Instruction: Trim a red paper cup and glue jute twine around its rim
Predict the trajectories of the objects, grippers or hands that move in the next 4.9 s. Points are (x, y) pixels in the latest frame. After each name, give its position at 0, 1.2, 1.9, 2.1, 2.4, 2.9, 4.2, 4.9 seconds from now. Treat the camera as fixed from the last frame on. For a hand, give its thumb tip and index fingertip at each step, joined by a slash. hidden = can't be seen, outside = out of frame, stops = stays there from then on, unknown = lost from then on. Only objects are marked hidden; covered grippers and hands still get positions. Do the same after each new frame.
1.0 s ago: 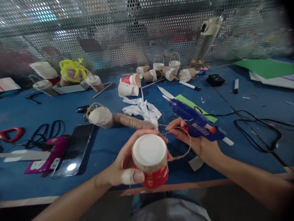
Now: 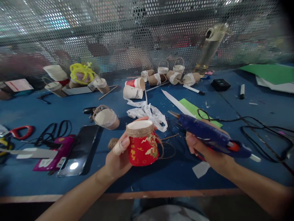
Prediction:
red paper cup with twine rim: (142, 144) (142, 138) (142, 138) (142, 138) (142, 139) (142, 139) (151, 144) (154, 148)
blue hot glue gun: (209, 135) (198, 154) (198, 153) (198, 156) (198, 153) (195, 143) (197, 129) (194, 128)
left hand: (132, 138)/(147, 114) (138, 137)/(139, 118) (135, 134)/(138, 117) (134, 133)/(139, 119) (134, 132)/(138, 119) (135, 133)/(139, 119) (150, 148)/(147, 125) (152, 151)/(150, 127)
right hand: (185, 138)/(192, 141) (182, 153)/(196, 154) (182, 153)/(196, 153) (181, 156)/(195, 156) (182, 153)/(196, 154) (181, 145)/(195, 149) (170, 140)/(180, 145) (167, 140)/(178, 144)

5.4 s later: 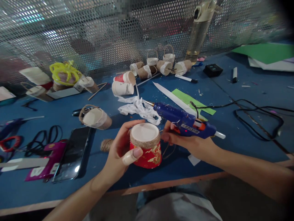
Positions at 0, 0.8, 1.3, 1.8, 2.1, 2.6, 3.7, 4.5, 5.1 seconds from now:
red paper cup with twine rim: (146, 145) (144, 142) (146, 145) (145, 144) (147, 145) (151, 140) (147, 137) (138, 139) (138, 134)
blue hot glue gun: (185, 120) (185, 122) (183, 124) (182, 126) (185, 127) (185, 120) (194, 126) (200, 142) (197, 141)
left hand: (141, 150)/(142, 124) (137, 140)/(139, 117) (138, 139)/(142, 122) (145, 147)/(142, 121) (147, 145)/(145, 128) (153, 136)/(153, 126) (153, 143)/(145, 113) (137, 144)/(134, 114) (137, 139)/(130, 113)
right hand: (158, 138)/(171, 135) (158, 136)/(175, 131) (158, 138)/(173, 131) (159, 140)/(171, 133) (162, 140)/(165, 122) (163, 134)/(172, 128) (167, 137)/(170, 123) (180, 142)/(190, 147) (180, 140)/(193, 142)

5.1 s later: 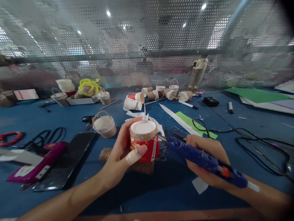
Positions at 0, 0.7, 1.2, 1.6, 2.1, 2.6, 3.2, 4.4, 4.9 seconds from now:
red paper cup with twine rim: (144, 141) (143, 143) (144, 141) (145, 143) (145, 142) (149, 142) (151, 147) (153, 152) (154, 153)
blue hot glue gun: (202, 160) (198, 157) (196, 157) (196, 155) (198, 152) (197, 144) (202, 136) (198, 131) (194, 132)
left hand: (143, 145)/(141, 121) (140, 142)/(141, 121) (141, 139)/(142, 117) (140, 137)/(143, 119) (139, 134)/(144, 120) (151, 144)/(145, 124) (153, 149)/(149, 128) (155, 150)/(150, 131) (159, 154)/(152, 133)
right hand: (185, 158)/(199, 160) (181, 157)/(196, 158) (181, 158)/(195, 160) (181, 156)/(194, 160) (181, 154)/(193, 159) (169, 163)/(171, 140) (172, 148)/(179, 147) (175, 142)/(176, 145) (171, 142)/(172, 145)

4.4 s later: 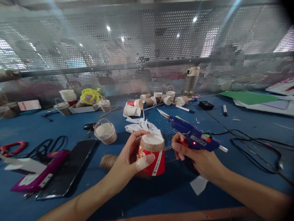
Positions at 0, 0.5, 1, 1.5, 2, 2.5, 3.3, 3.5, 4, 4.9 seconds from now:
red paper cup with twine rim: (152, 155) (152, 156) (154, 158) (154, 160) (152, 159) (152, 159) (153, 159) (151, 155) (146, 151) (144, 146)
blue hot glue gun: (192, 134) (189, 134) (187, 136) (188, 139) (188, 140) (189, 143) (190, 147) (190, 148) (193, 150) (196, 157)
left hand: (153, 153)/(149, 135) (156, 156)/(150, 137) (157, 159)/(152, 139) (153, 160)/(153, 139) (153, 160)/(152, 138) (152, 159)/(152, 139) (157, 166)/(155, 132) (151, 156)/(150, 129) (142, 144)/(151, 128) (141, 143)/(143, 121)
right hand: (171, 145)/(173, 148) (169, 145)/(170, 148) (167, 145)/(171, 152) (166, 147)/(173, 154) (165, 153)/(172, 149) (165, 154)/(173, 149) (166, 157)/(175, 150) (167, 155)/(173, 152) (171, 156)/(177, 152) (180, 155)/(191, 161)

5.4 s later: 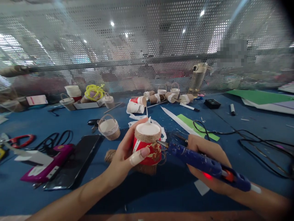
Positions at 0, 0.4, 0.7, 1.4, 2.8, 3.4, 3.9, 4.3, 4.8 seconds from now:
red paper cup with twine rim: (148, 144) (145, 144) (145, 145) (145, 143) (147, 146) (151, 149) (151, 150) (152, 152) (153, 153)
blue hot glue gun: (204, 163) (204, 162) (204, 161) (203, 159) (189, 130) (188, 130) (189, 131) stops
left hand: (147, 146)/(144, 119) (146, 147)/(144, 119) (145, 148)/(144, 119) (143, 145)/(143, 126) (148, 145)/(145, 127) (152, 149)/(149, 130) (152, 150)/(149, 131) (153, 151)/(151, 132) (154, 152)/(151, 133)
right hand: (185, 160)/(200, 164) (186, 159)/(201, 162) (185, 158)/(201, 161) (185, 157)/(198, 160) (164, 144)/(168, 149) (166, 146)/(175, 145) (166, 144)/(173, 146) (167, 143)/(171, 148) (165, 143)/(172, 149)

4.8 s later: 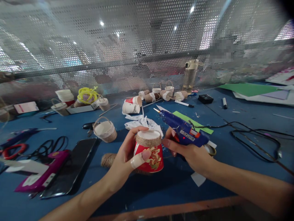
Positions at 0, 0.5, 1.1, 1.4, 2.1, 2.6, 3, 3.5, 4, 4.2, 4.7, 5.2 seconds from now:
red paper cup with twine rim: (149, 152) (149, 154) (145, 148) (140, 145) (138, 142) (139, 141) (137, 142) (138, 140) (144, 142) (145, 143) (144, 142) (146, 146)
blue hot glue gun: (183, 128) (184, 133) (189, 135) (196, 141) (194, 152) (193, 155) (192, 151) (191, 148) (189, 142) (188, 137) (195, 134) (192, 131)
left hand: (149, 151)/(146, 132) (153, 158)/(151, 129) (144, 148)/(144, 127) (137, 145)/(139, 122) (136, 145)/(134, 120) (136, 145)/(135, 120) (136, 143)/(137, 118) (134, 138)/(139, 122) (145, 145)/(141, 125) (150, 149)/(141, 126) (144, 145)/(140, 125) (144, 148)/(144, 127)
right hand: (160, 141)/(168, 146) (158, 145)/(169, 148) (167, 140)/(172, 142) (173, 145)/(179, 148) (175, 153)/(188, 157) (176, 156)/(189, 157) (177, 155)/(188, 156) (176, 150)/(187, 153) (164, 153)/(168, 142) (162, 155)/(166, 144) (166, 144)/(171, 142) (167, 141)/(172, 144)

